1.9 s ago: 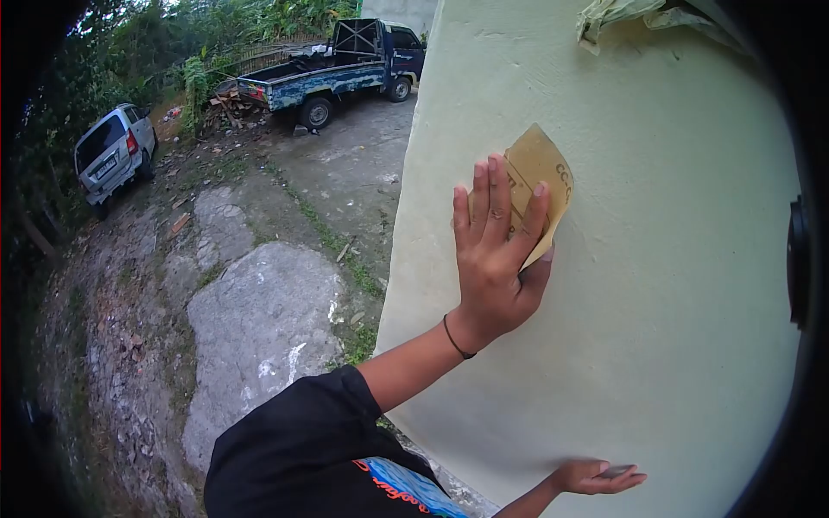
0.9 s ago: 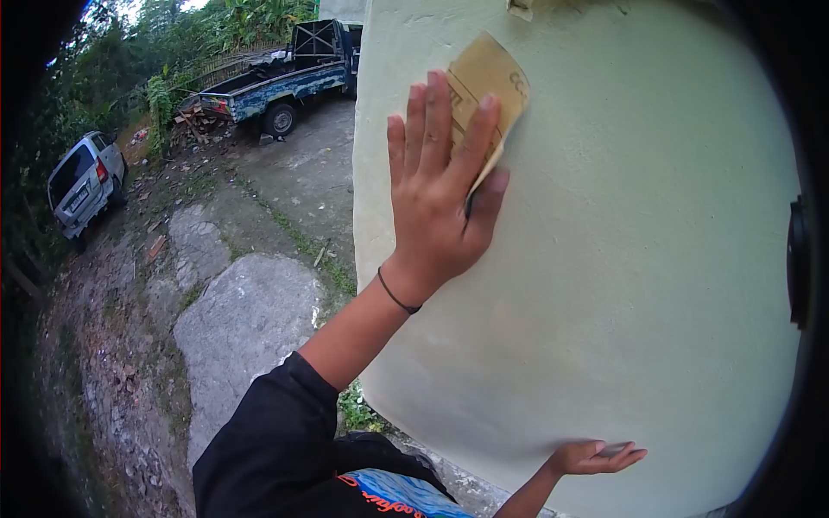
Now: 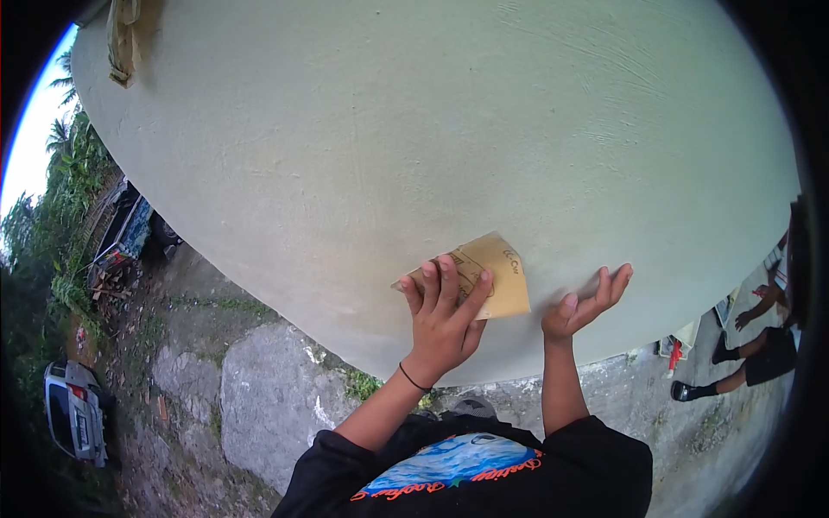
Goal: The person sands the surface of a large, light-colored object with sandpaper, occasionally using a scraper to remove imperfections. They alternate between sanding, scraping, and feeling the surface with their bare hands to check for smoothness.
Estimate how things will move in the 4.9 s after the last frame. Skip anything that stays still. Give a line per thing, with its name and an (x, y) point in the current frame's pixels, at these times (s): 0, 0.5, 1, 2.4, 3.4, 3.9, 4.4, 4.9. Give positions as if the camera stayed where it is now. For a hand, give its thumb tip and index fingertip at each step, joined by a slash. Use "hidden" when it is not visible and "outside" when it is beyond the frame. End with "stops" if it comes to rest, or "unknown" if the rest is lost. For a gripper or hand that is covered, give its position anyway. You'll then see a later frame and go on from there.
tan and gray sandpaper sheet: (477, 277) (515, 334) (656, 255) (502, 221) (516, 213) (526, 117) (723, 80) (716, 242)
left hand: (477, 308)/(484, 271) (470, 341)/(470, 334) (381, 279)/(343, 252) (383, 293)/(350, 266) (377, 293)/(338, 265) (374, 289)/(338, 262) (373, 293)/(334, 269) (391, 317)/(349, 297)
right hand: (577, 294)/(608, 267) (525, 356)/(519, 308) (633, 253)/(672, 232) (482, 236)/(472, 186) (500, 228)/(513, 171) (503, 142)/(509, 69) (692, 82)/(700, 36) (681, 237)/(694, 226)

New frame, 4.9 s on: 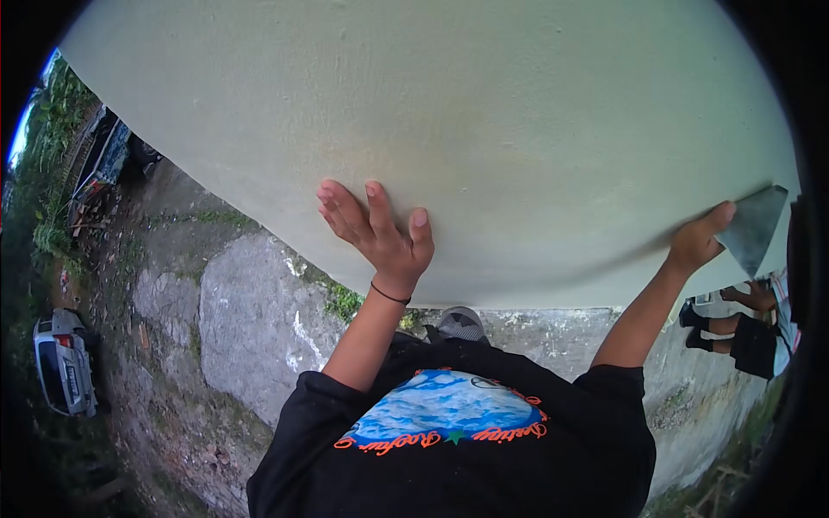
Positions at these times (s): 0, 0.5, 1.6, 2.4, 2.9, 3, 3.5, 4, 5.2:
tan and gray sandpaper sheet: (755, 227) (738, 245) (729, 253) (561, 274) (591, 265) (694, 247) (478, 307) (423, 302) (327, 218)
left hand: (417, 218)/(369, 185) (412, 233)/(378, 202) (410, 245)/(381, 208) (394, 261)/(384, 228) (388, 273)/(383, 243) (392, 276)/(388, 247) (386, 294)/(382, 272) (414, 318)/(407, 302) (364, 205)/(292, 198)
right hand: (730, 206)/(734, 202) (721, 218)/(705, 222) (719, 220)/(706, 215) (544, 262)/(594, 251) (563, 242)/(623, 241) (664, 213)/(671, 202) (471, 317)/(480, 288) (434, 317)/(433, 312) (470, 365)/(477, 366)

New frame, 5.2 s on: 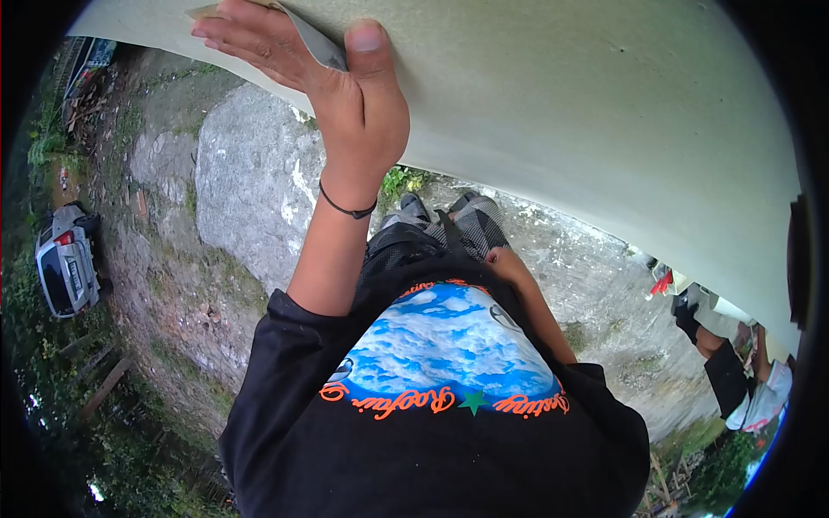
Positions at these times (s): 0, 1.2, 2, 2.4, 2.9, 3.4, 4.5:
tan and gray sandpaper sheet: (301, 31) (237, 7) outside outside (399, 49) (407, 64) (322, 212)
left hand: (382, 11)/(236, 3) (354, 7)/outside unknown
right hand: (479, 257)/(486, 260) (493, 248)/(493, 236) unknown

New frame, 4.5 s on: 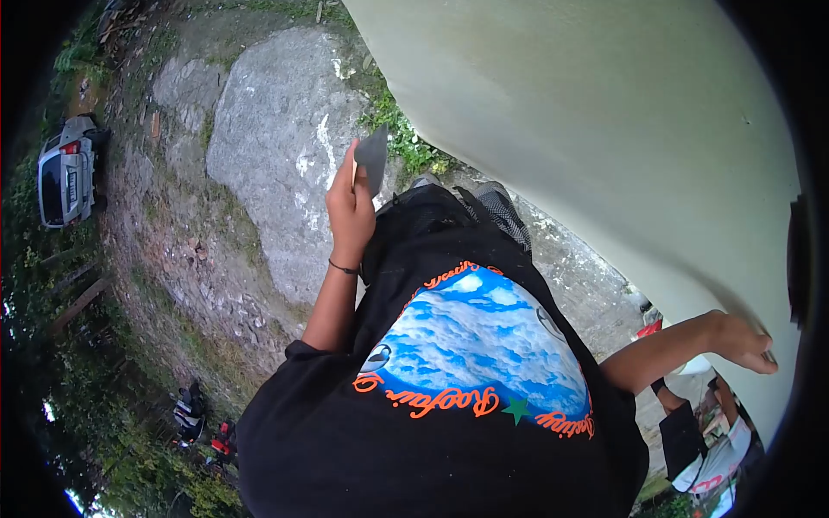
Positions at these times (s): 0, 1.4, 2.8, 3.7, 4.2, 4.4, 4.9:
tan and gray sandpaper sheet: (370, 161) (351, 249) (362, 263) (346, 264) (539, 164) (631, 205) (754, 431)
left hand: (365, 173)/(361, 142) (374, 215)/(375, 213) (401, 231)/(396, 224) (369, 223)/(369, 228) (525, 103)/(525, 90) (625, 187)/(625, 170) unknown
right hand: (771, 341)/(779, 361) (444, 215)/(447, 212) (380, 203)/(394, 214) (417, 220)/(417, 214) (582, 130)/(550, 115) (681, 187)/(652, 153) (732, 457)/(754, 434)

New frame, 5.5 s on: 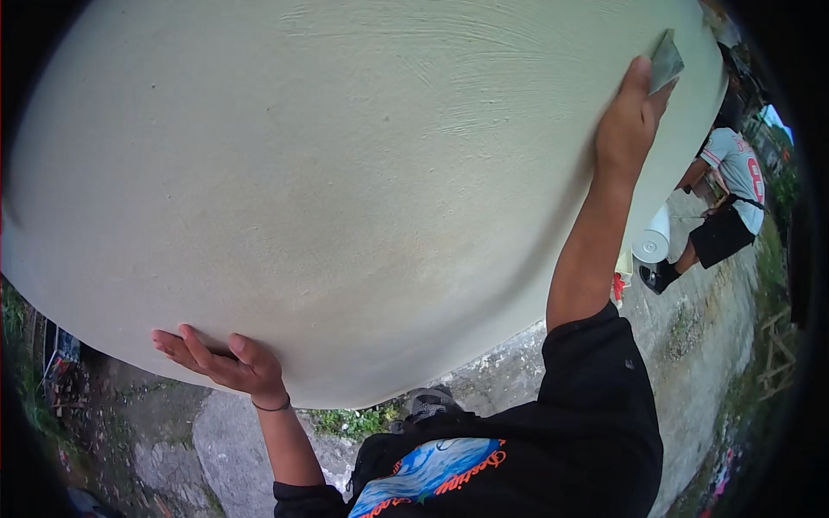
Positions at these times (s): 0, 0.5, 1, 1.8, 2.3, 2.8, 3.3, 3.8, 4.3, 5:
tan and gray sandpaper sheet: (666, 62) (625, 93) (539, 89) outside outside outside outside (224, 355) (193, 410) (181, 355)
left hand: (231, 340)/(182, 325) (231, 341)/(184, 327) (225, 340)/(177, 320) (228, 339)/(187, 319) (228, 342)/(190, 323) (234, 339)/(196, 320) (238, 341)/(196, 320) (215, 433)/(193, 371) (211, 440)/(225, 429) (213, 360)/(182, 354)
right hand: (635, 62)/(666, 59) (585, 94)/(631, 54) (492, 135)/(505, 48) outside (290, 18)/outside unknown

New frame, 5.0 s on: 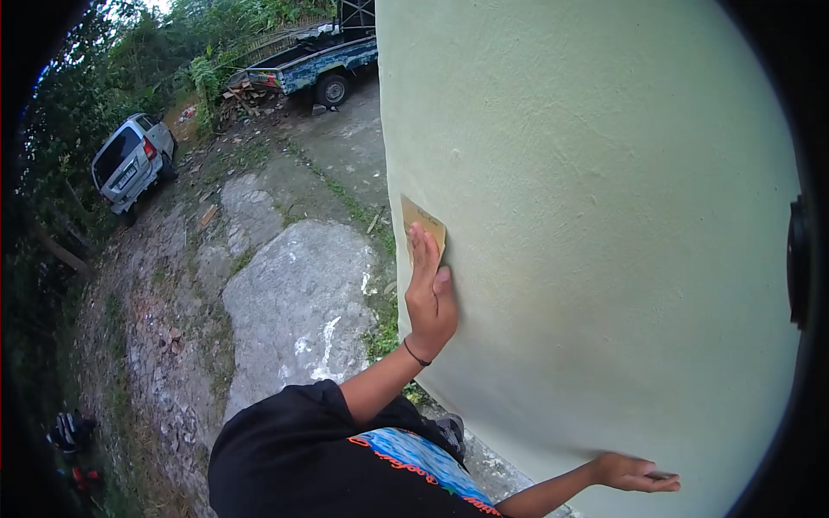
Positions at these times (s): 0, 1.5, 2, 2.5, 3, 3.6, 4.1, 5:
tan and gray sandpaper sheet: (425, 233) (408, 223) (385, 142) (402, 178) (403, 133) (425, 109) (503, 207) (582, 324)
left hand: (443, 271)/(427, 234) (420, 247)/(411, 216) (404, 181)/(403, 162) (418, 210)/(413, 185) (426, 168)/(422, 144) (461, 160)/(433, 110) (525, 271)/(518, 209) (570, 375)/(594, 326)
right hand: (656, 468)/(678, 478) (660, 463)/(680, 477) (659, 463)/(683, 477) (661, 468)/(683, 478) (665, 463)/(685, 477) (661, 465)/(683, 478) (589, 412)/(612, 398) (598, 413)/(613, 404)

